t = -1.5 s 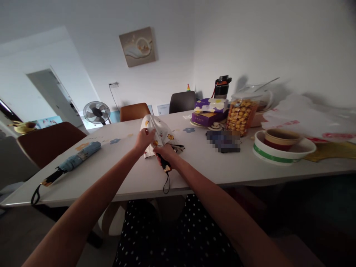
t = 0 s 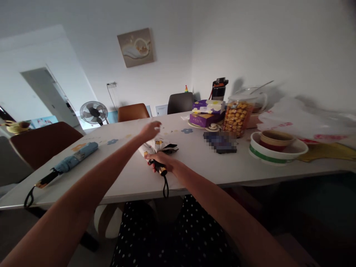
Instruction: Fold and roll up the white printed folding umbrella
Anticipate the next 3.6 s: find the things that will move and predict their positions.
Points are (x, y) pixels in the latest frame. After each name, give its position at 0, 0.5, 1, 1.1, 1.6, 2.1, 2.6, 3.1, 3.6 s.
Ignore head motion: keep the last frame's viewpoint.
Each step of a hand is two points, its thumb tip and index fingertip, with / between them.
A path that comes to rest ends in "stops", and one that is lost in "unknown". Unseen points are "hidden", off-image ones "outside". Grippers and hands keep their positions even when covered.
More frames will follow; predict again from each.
white printed folding umbrella: (152, 147) (150, 146) (150, 145) (148, 145) (149, 143) (152, 143) (151, 142) (153, 140) (159, 136)
left hand: (156, 130)/(159, 125) (169, 141)/(173, 141) (132, 136)/(133, 131) (125, 147)/(124, 144) (122, 150)/(124, 149) (135, 148)/(135, 151) (131, 145)/(126, 150) (126, 150)/(125, 146) (160, 136)/(158, 137)

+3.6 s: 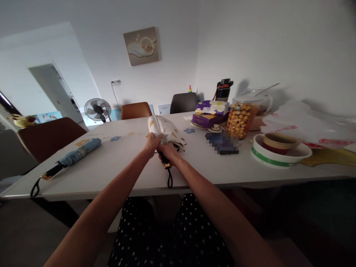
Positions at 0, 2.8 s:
white printed folding umbrella: (161, 134) (157, 141)
left hand: (163, 135)/(161, 136) (133, 144)/(133, 145)

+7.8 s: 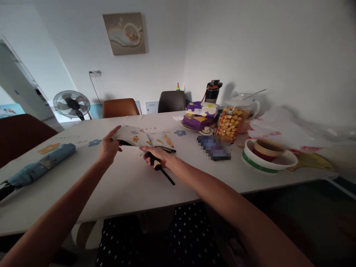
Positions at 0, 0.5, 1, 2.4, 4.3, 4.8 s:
white printed folding umbrella: (145, 141) (145, 138) (142, 138) (149, 135) hidden (144, 147)
left hand: (120, 142)/(121, 127) (110, 148)/(110, 146) (125, 139)/(125, 142) (136, 133)/(136, 134) unknown

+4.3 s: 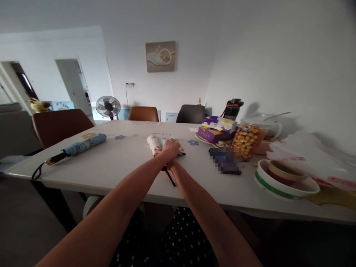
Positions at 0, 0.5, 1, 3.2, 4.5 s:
white printed folding umbrella: hidden (158, 147) (164, 146) (147, 147) (151, 149)

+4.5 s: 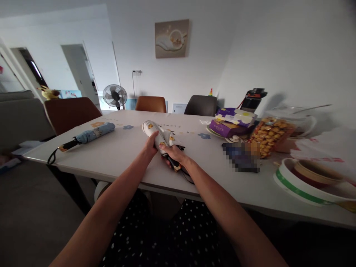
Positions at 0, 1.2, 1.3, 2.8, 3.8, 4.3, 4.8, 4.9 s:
white printed folding umbrella: (161, 140) (159, 139) (159, 139) (164, 133) (164, 141) stops
left hand: (159, 132)/(161, 131) (143, 129)/(141, 130) (140, 129)/(138, 130) (160, 121)/(162, 120) (190, 142)/(188, 145) (183, 139)/(187, 138) (187, 134)/(188, 135) (181, 123)/(183, 123)
right hand: (160, 145)/(163, 157) (165, 139)/(164, 150) (166, 139)/(164, 147) (160, 143)/(158, 145) unknown

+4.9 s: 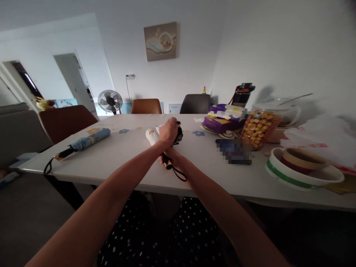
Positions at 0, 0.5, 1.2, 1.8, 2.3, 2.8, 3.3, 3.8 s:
white printed folding umbrella: (158, 139) (158, 142) (157, 143) (154, 141) (149, 143) (150, 141) (149, 143) (147, 146)
left hand: (173, 123)/(175, 122) (138, 126)/(139, 120) (155, 116)/(146, 114) (149, 123)/(147, 123) (139, 126)/(138, 129) (137, 143)/(137, 143) (129, 137)/(135, 139) (127, 135)/(129, 142)
right hand: (160, 149)/(160, 154) (156, 148)/(159, 150) (153, 152)/(157, 155) (153, 152)/(156, 157) (152, 155)/(156, 156) (154, 143)/(156, 151) (154, 152)/(158, 156) (151, 153)/(156, 157)

